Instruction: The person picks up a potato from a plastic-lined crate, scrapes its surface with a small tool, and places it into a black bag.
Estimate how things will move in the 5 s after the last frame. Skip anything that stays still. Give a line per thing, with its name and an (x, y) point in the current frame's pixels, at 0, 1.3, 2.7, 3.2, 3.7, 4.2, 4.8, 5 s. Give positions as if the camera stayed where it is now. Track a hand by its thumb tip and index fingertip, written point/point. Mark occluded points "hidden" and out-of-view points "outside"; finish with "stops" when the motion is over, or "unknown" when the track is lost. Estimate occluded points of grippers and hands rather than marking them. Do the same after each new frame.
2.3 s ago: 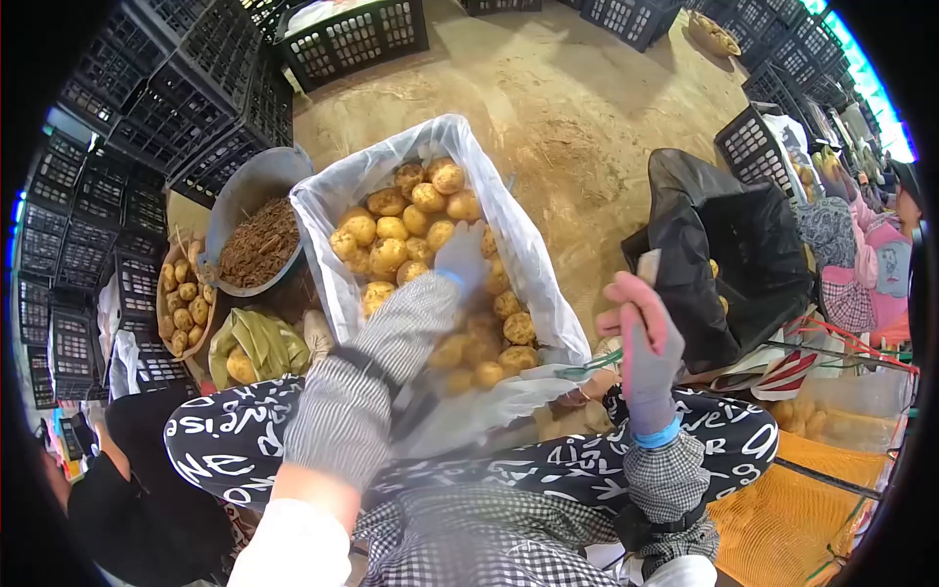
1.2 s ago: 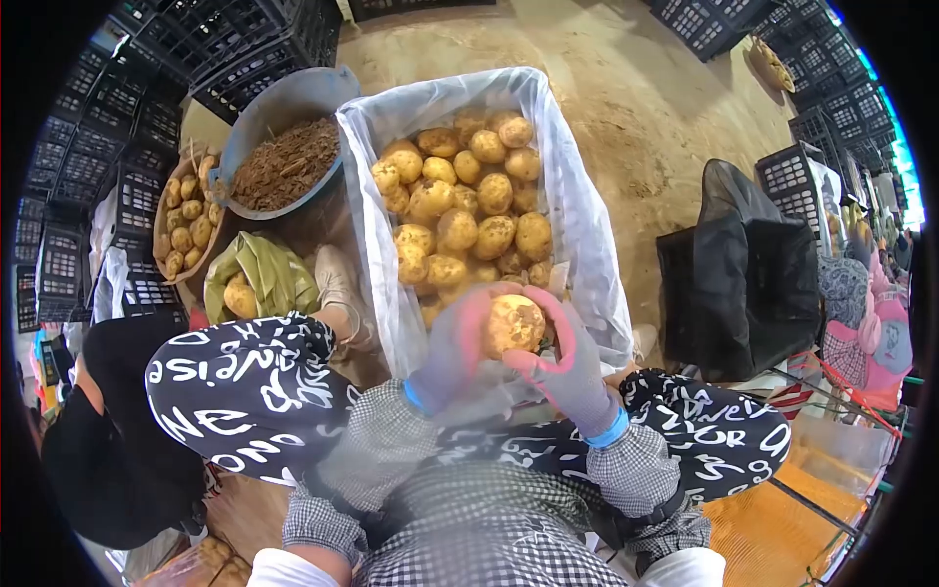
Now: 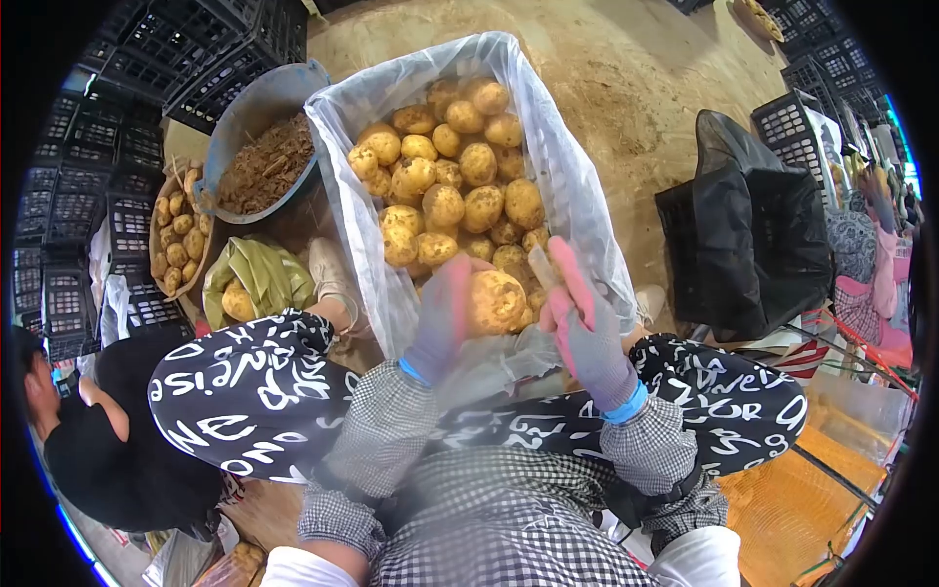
small flat scraper with green cord: (543, 269) hidden (571, 251) (553, 256) (538, 268) (546, 260) (560, 232) (547, 241)
yellow potato with dirt spots: (494, 301) (497, 288) (509, 279) (507, 276) (511, 281) (511, 280) (524, 280) (524, 286)
left hand: (470, 268)/(487, 272) (462, 261)/(494, 270) (507, 274)/(512, 254) (526, 304)/(498, 237) (515, 301)/(503, 239) (500, 306)/(502, 242) (540, 319)/(515, 242) (538, 314)/(512, 255)
right hand: (557, 294)/(554, 248) (506, 330)/(497, 292) (540, 285)/(542, 265) (564, 290)/(564, 246) (542, 297)/(539, 259) (548, 297)/(549, 259) (539, 280)/(536, 253) (532, 278)/(533, 256)

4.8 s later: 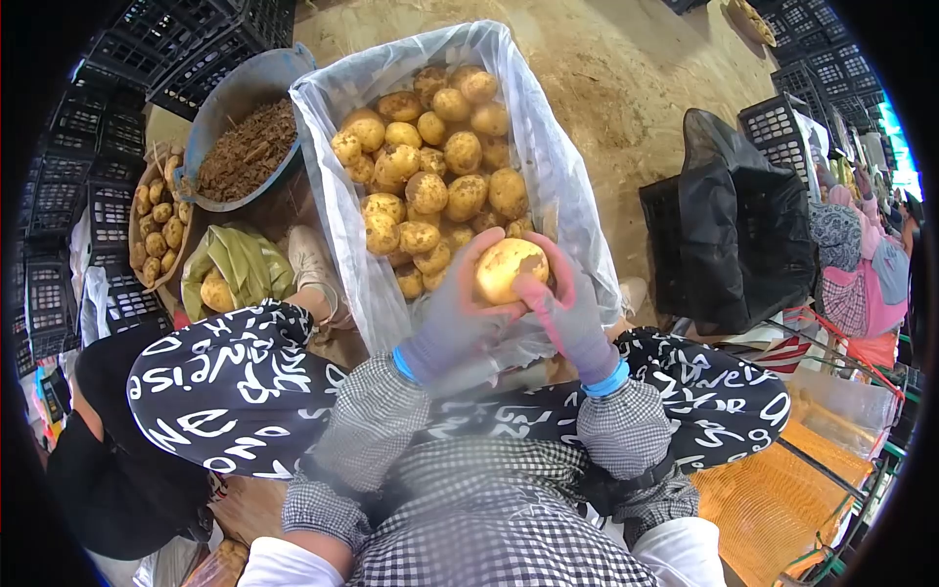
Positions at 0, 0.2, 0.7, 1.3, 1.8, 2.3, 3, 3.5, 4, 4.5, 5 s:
small flat scraper with green cord: (549, 223) (534, 232) (520, 217) (523, 225) (486, 253) (467, 273) (468, 275) (513, 244) (542, 256) (527, 248) (508, 236)
yellow potato with dirt spots: (511, 271) (510, 278) (492, 280) (446, 276) (459, 286) (456, 290) (465, 268) (467, 272) (465, 273) (500, 285) (494, 301)
left hand: (527, 311)/(502, 233) (524, 305)/(499, 245) (519, 307)/(479, 256) (480, 315)/(424, 239) (486, 327)/(450, 240) (474, 321)/(452, 246) (442, 270)/(457, 236) (441, 275)/(447, 236) (476, 311)/(433, 233) (504, 333)/(467, 245) (464, 315)/(462, 244)
right hand: (526, 272)/(523, 244) (518, 269)/(519, 246) (514, 278)/(516, 234) (531, 271)/(529, 223) (504, 291)/(497, 250) (493, 299)/(480, 259) (494, 308)/(481, 267) (525, 279)/(524, 234) (567, 251)/(553, 222) (539, 294)/(487, 258) (516, 329)/(487, 247)

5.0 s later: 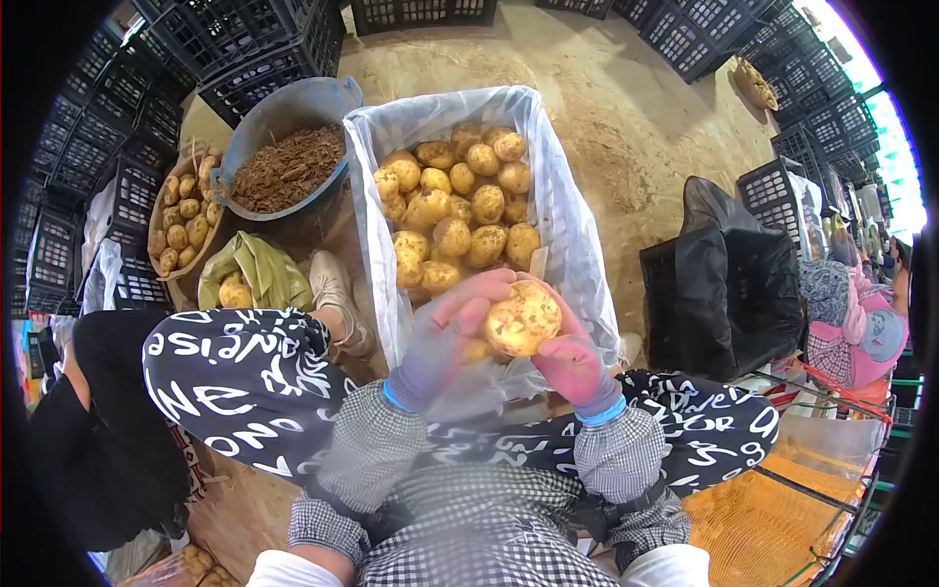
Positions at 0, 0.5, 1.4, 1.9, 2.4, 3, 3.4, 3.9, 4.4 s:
small flat scraper with green cord: (538, 264) (561, 262) (643, 242) (677, 234) (644, 248) (597, 269) (590, 272) (574, 274) (567, 279)
yellow potato with dirt spots: (521, 318) (519, 307) (737, 299) hidden hidden hidden hidden hidden hidden
large round yellow potato: (522, 244) (522, 244) (537, 236) (558, 262) (557, 322) (556, 311) (549, 312) (538, 316) (535, 318)
left hand: (496, 328)/(495, 272) (507, 329)/(502, 268) (537, 261)/(530, 231) (546, 247)/(543, 253) (552, 324)/(548, 292) (542, 328)/(532, 277) (519, 310)/(523, 281) (536, 328)/(531, 282) (534, 319)/(533, 289)
right hand: (541, 337)/(518, 274) (532, 330)/(535, 273) (745, 292)/(748, 309) (651, 264)/(653, 241) (530, 356)/(565, 288) (529, 350)/(572, 283) (528, 347)/(564, 285) (528, 347)/(555, 289) (527, 351)/(550, 293)

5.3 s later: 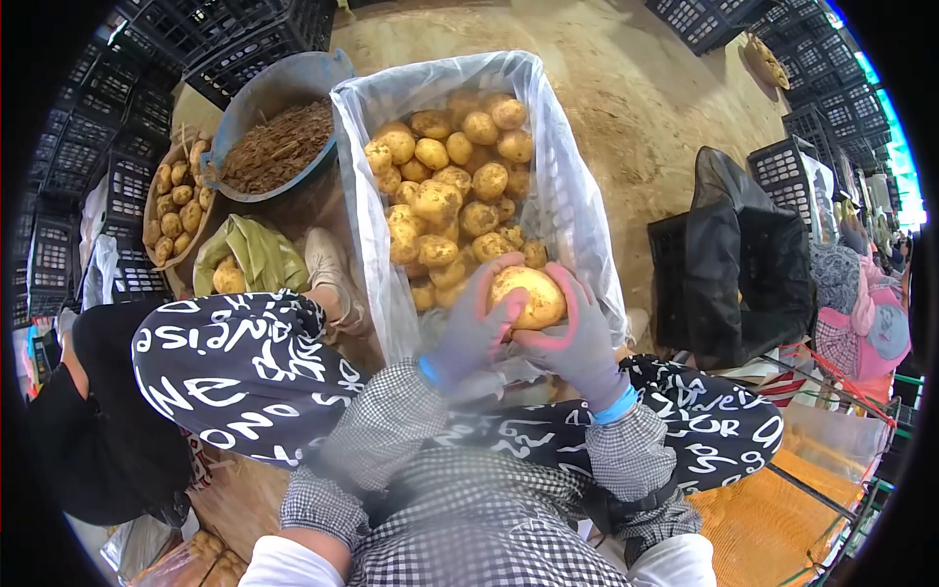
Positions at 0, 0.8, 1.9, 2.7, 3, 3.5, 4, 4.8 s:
small flat scraper with green cord: (566, 258) (573, 260) (593, 253) hidden hidden (720, 187) (674, 211) (567, 264)
large round yellow potato: (527, 298) (522, 299) (544, 283) (655, 246) (755, 255) hidden hidden hidden
oblong yellow potato: (437, 203) (437, 203) (437, 203) (437, 203) (450, 186) (520, 209) (522, 318) (536, 309)
left hand: (527, 299)/(518, 258) (486, 258)/(523, 260) (540, 297)/(520, 239) (528, 274)/(527, 242) (462, 220)/(444, 175) (495, 172)/(526, 185) (498, 291)/(521, 286) (538, 320)/(532, 275)
right hand: (521, 334)/(551, 265) (563, 297)/(575, 259) (541, 324)/(568, 256) (664, 251)/(664, 224) (751, 242)/(763, 250) (692, 208)/(691, 195) (512, 343)/(546, 290) (523, 347)/(550, 277)

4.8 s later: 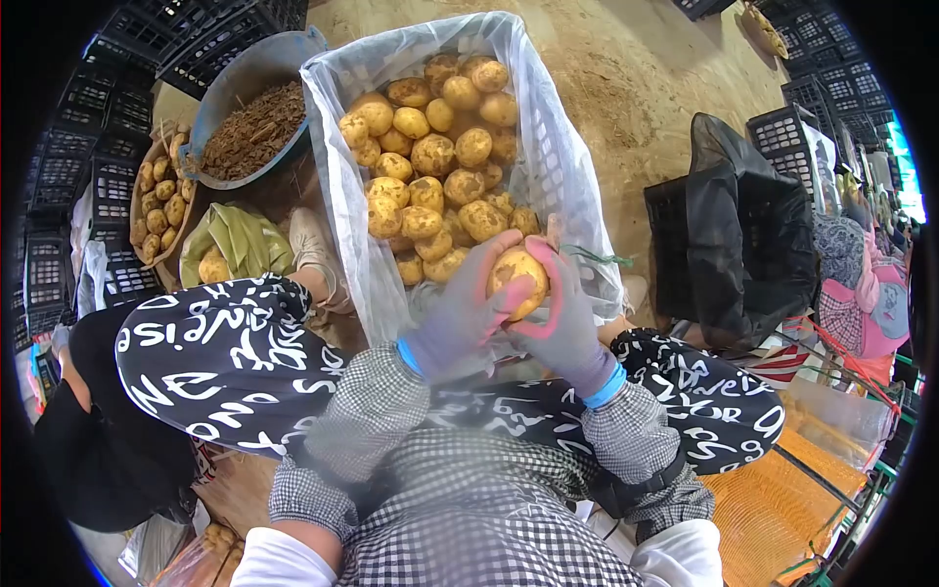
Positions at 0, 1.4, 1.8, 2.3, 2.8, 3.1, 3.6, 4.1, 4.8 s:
small flat scraper with green cord: (553, 230) hidden (546, 245) (549, 246) hidden hidden hidden (532, 257) (590, 230)
oblong yellow potato: (518, 282) (531, 275) (533, 284) (533, 285) (500, 284) (206, 393) (161, 296) hidden hidden
left hand: (522, 293)/(515, 244) (536, 309)/(518, 240) (542, 312)/(522, 252) (515, 260)/(525, 250) (530, 293)/(519, 234) (326, 349)/(259, 220) (167, 286)/(152, 296) (128, 211)/(117, 184) (482, 272)/(488, 202)
right hand: (509, 321)/(534, 245) (531, 280)/(518, 261) (515, 306)/(539, 261) (559, 270)/(543, 263) (573, 258)/(535, 272) (569, 232)/(559, 207) (571, 245)/(564, 230) (553, 249)/(543, 229) (576, 268)/(558, 245)

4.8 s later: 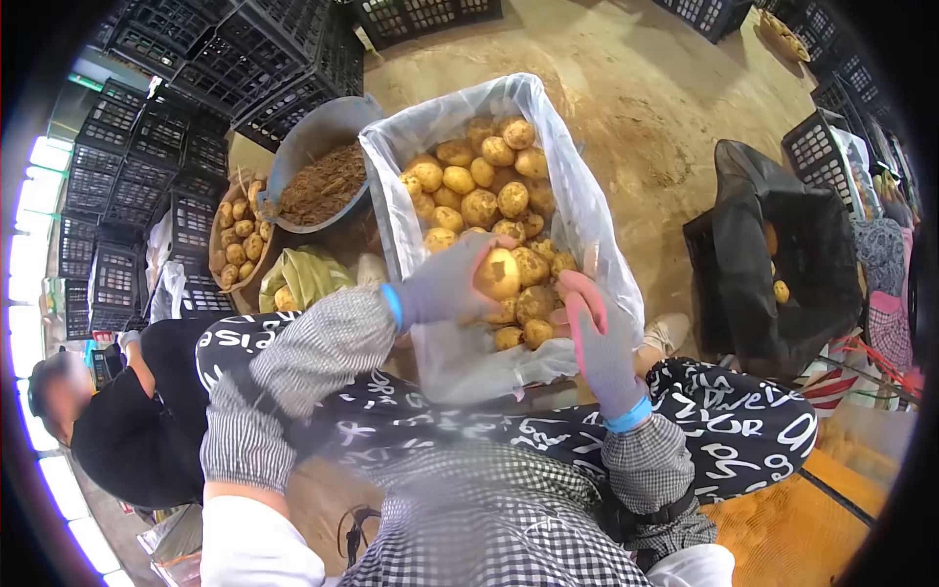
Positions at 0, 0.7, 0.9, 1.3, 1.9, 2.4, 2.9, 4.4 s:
small flat scraper with green cord: (588, 264) (528, 289) (531, 271) (534, 256) (509, 292) (515, 288) (545, 283) hidden
small oval yellow potato: (496, 273) (504, 330) (498, 321) (493, 296) (486, 298) (496, 306) (496, 303) (777, 250)
left hand: (500, 304)/(506, 247) (497, 323)/(515, 297) (466, 292)/(487, 272) (491, 326)/(481, 265) (498, 323)/(477, 274) (508, 335)/(489, 288) (511, 331)/(482, 279) (449, 215)/(450, 204)
right hand: (575, 298)/(564, 280) (503, 343)/(502, 309) (487, 346)/(509, 286) (499, 319)/(512, 267) (515, 323)/(512, 277) (517, 318)/(515, 281) (531, 303)/(526, 284) (766, 247)/(786, 235)

